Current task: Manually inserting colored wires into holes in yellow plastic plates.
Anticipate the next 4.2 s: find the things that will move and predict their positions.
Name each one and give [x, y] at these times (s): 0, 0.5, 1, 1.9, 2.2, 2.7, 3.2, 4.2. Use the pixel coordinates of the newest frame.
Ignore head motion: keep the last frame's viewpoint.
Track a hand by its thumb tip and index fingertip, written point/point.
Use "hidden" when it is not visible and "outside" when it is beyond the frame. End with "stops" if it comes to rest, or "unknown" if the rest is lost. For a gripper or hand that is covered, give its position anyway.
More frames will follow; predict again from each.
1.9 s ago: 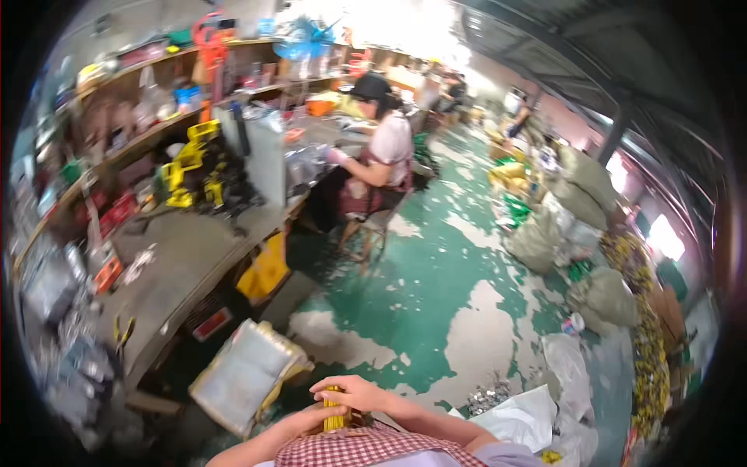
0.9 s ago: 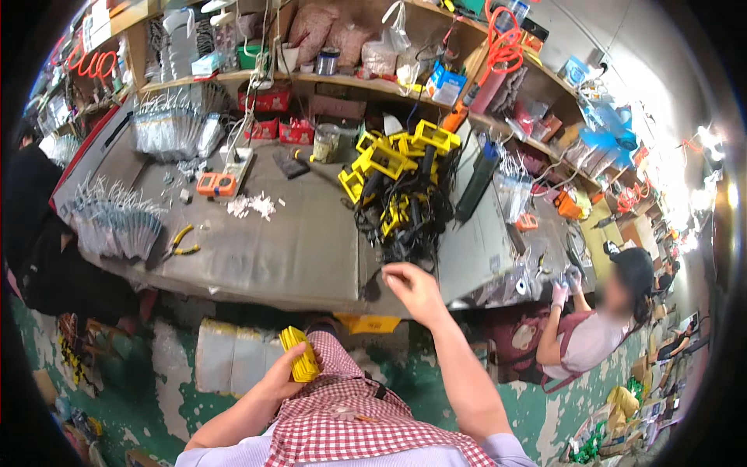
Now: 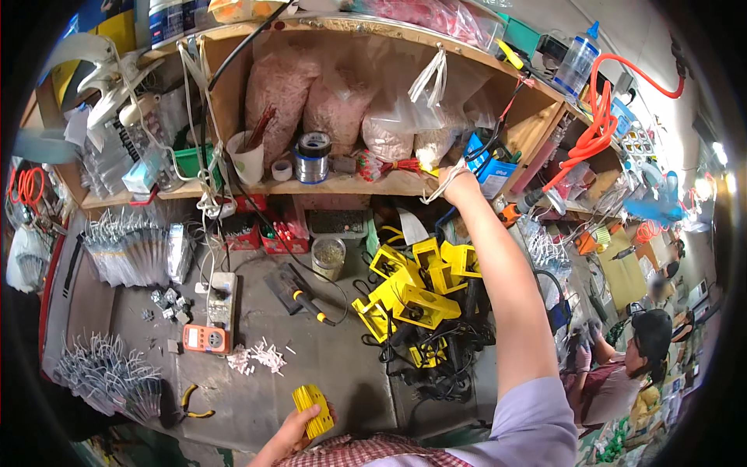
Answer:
stack of yellow plastic plates: [313, 410] [327, 421] [323, 425] [283, 427] [284, 430] [298, 437] [293, 437] [295, 404]
yellow plastic plate with holes: [433, 172] [462, 250] [386, 413] [308, 445] [309, 444] [320, 441] [301, 446] outside
left hand: [317, 407]/[326, 402] [331, 419]/[338, 406] [318, 428]/[329, 399] [280, 431]/[306, 410] [278, 433]/[304, 412] [295, 441]/[315, 424] [296, 439]/[328, 419] outside/[361, 451]
right hand: [444, 181]/[447, 182] [469, 245]/[462, 232] [407, 361]/[389, 352] [354, 408]/[343, 405] [345, 411]/[331, 401] [334, 419]/[321, 407] [319, 419]/[310, 406] [391, 453]/[384, 448]

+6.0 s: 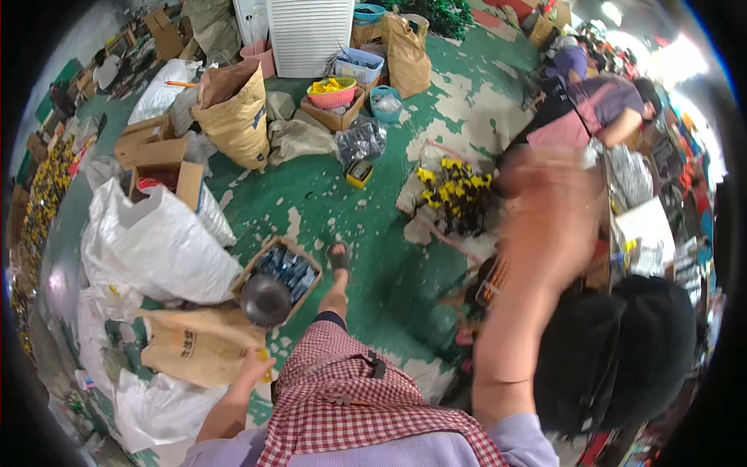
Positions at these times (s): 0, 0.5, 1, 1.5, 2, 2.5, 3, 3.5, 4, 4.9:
yellow plastic plate with holes: [264, 364] [337, 128] [376, 76] [365, 93] [359, 96] [359, 93] [373, 65] [377, 107] [411, 317] outside
left hand: [275, 361]/[258, 349] [344, 124]/[336, 127] [376, 169]/[370, 177] [426, 136]/[428, 141] [415, 120]/[412, 128] [417, 123]/[415, 131] [380, 87]/[371, 92] [375, 114]/[381, 121] [404, 311]/[405, 317] outside
right hand: [535, 200]/[530, 185] [340, 130]/[340, 132] [374, 81]/[378, 78] [363, 91]/[364, 89] [363, 96]/[362, 98] [360, 90]/[361, 91] [378, 63]/[377, 65] [393, 94]/[389, 109] [416, 321]/[419, 326] outside

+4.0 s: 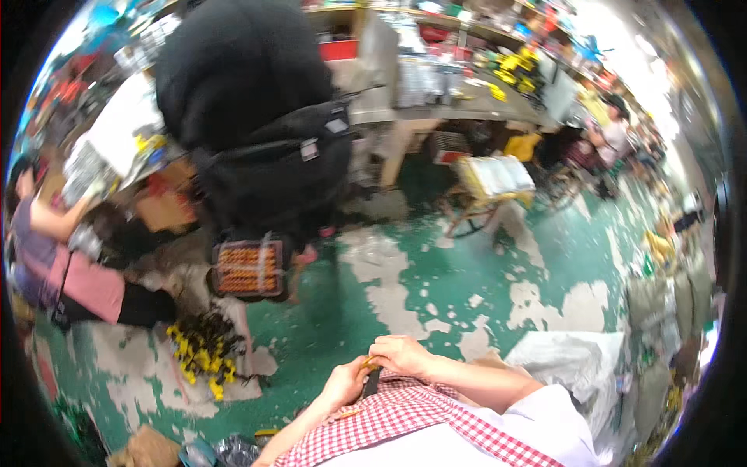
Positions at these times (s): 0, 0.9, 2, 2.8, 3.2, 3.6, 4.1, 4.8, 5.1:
yellow plastic plate with holes: [370, 364] [468, 138] [483, 121] [486, 138] [484, 138] [484, 130] [485, 121] [489, 117] [483, 110]
bunch of red and green wired indicator lights: hidden hidden [450, 64] [451, 64] [451, 66] [448, 67] [452, 63] [470, 54] [483, 94]
left hand: [369, 370]/[370, 362] [465, 138]/[463, 142] [471, 111]/[467, 113] [490, 136]/[485, 141] [485, 137]/[482, 141] [488, 128]/[484, 134] [489, 120]/[487, 125] [491, 115]/[490, 120] [483, 108]/[483, 112]
right hand: [373, 363]/[374, 358] [487, 129]/[486, 130] [450, 57]/[450, 56] [454, 54]/[453, 52] [450, 59]/[449, 56] [452, 61]/[450, 59] [454, 52]/[454, 52] [469, 47]/[468, 49] [479, 92]/[477, 92]

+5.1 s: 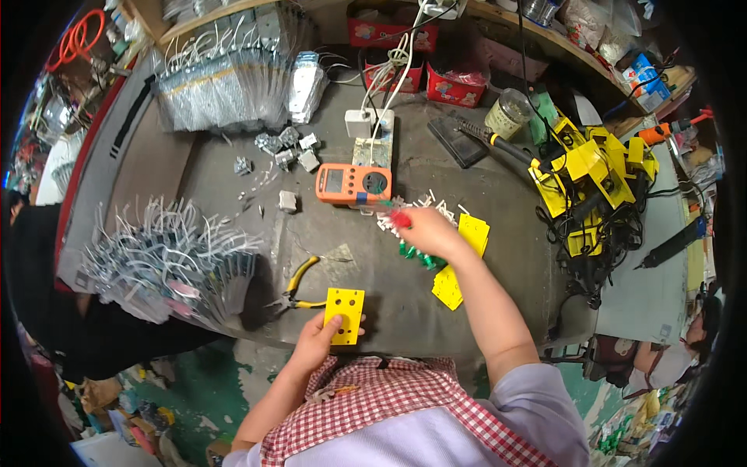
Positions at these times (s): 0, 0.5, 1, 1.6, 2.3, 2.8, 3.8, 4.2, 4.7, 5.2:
yellow plastic plate with holes: [343, 315] [326, 317] [341, 324] [386, 324] [355, 287] [376, 304] [354, 293] [355, 289] [359, 301] [362, 304]
bunch of red and green wired indicator lights: [409, 237] [398, 253] stops
green wire with indicator light: hidden [415, 245] [456, 271] [400, 310] [406, 336] [401, 329] [370, 309] [373, 304] [370, 310] [375, 316]
red wire with indicator light: hidden hidden hidden hidden hidden hidden [446, 274] [423, 310] [407, 318] [397, 336]
left hand: [338, 315]/[352, 310] [301, 320]/[334, 306] [314, 329]/[354, 318] [370, 337]/[367, 295] [344, 301]/[353, 299] [366, 319]/[369, 315] [341, 306]/[350, 296] [342, 303]/[352, 292] [354, 321]/[355, 310] [357, 326]/[357, 313]
right hand: [397, 229]/[402, 219] [409, 265]/[414, 258] [450, 290]/[453, 281] [410, 328]/[406, 318] [419, 345]/[417, 339] [402, 337]/[409, 327] [452, 286]/[452, 279] [444, 322]/[440, 315] [426, 333]/[423, 326] [412, 352]/[408, 346]

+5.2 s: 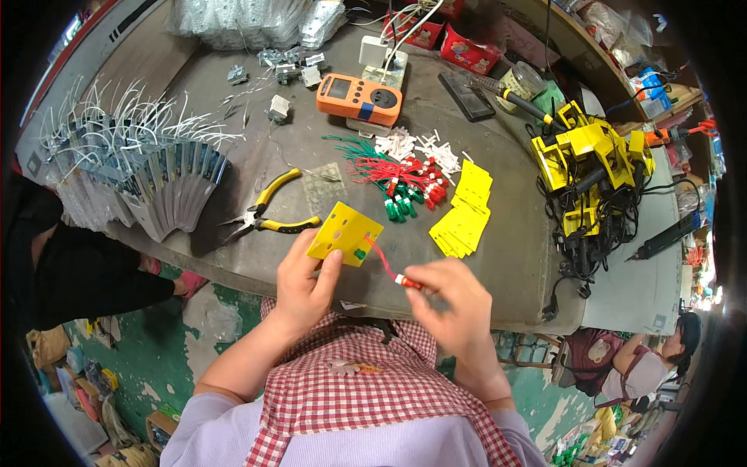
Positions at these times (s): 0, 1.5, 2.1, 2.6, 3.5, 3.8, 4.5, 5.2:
yellow plastic plate with holes: [345, 235] [413, 326] [423, 348] [418, 305] [304, 124] stops
green wire with indicator light: [360, 253] [391, 289] [382, 325] [355, 367] [298, 133] stops
red wire with indicator light: [391, 272] [411, 293] [390, 324] [350, 366] [284, 127] stops
yellow plastic plate with holes: hidden hidden hidden hidden [475, 192] [447, 201] [329, 239] [375, 243]
green wire with indicator light: hidden hidden hidden hidden hidden hidden [432, 235] [382, 246]
left hand: [339, 255]/[341, 240] [377, 308]/[397, 296] [362, 335]/[360, 320] [333, 378]/[303, 369] [311, 329]/[319, 306] [395, 290]/[400, 268] [322, 242]/[326, 227] [337, 260]/[352, 233]
right hand: [409, 295]/[408, 281] [404, 276]/[393, 286] [388, 347]/[381, 334] [382, 364]/[380, 357] [466, 209]/[480, 198] [500, 216]/[488, 210] [442, 243]/[439, 229] [399, 249]/[396, 241]

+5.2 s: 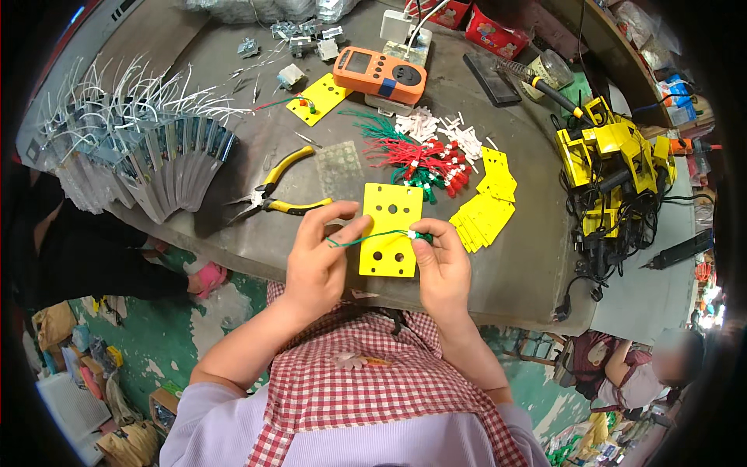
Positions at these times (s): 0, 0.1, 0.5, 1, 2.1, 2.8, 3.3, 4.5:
yellow plastic plate with holes: [390, 230] [398, 224] [354, 237] [333, 206] [346, 243] [324, 224] [336, 216] [324, 223]
green wire with indicator light: [397, 233] [399, 233] [352, 281] [419, 257] [372, 259] [347, 243] [361, 237] [352, 242]
red wire with indicator light: hidden hidden hidden hidden hidden [448, 181] [458, 215] [414, 248]
left hand: [348, 246]/[365, 218] [342, 247]/[355, 219] [342, 222]/[368, 232] [331, 218]/[348, 239] [371, 293]/[377, 278] [344, 242]/[350, 227] [357, 237]/[365, 224] [352, 249]/[353, 232]
right hand: [415, 238]/[412, 228] [417, 239]/[421, 226] [378, 278]/[376, 264] [430, 271]/[438, 262] [378, 277]/[383, 261] [457, 190]/[463, 180] [476, 234]/[483, 218] [437, 265]/[440, 255]

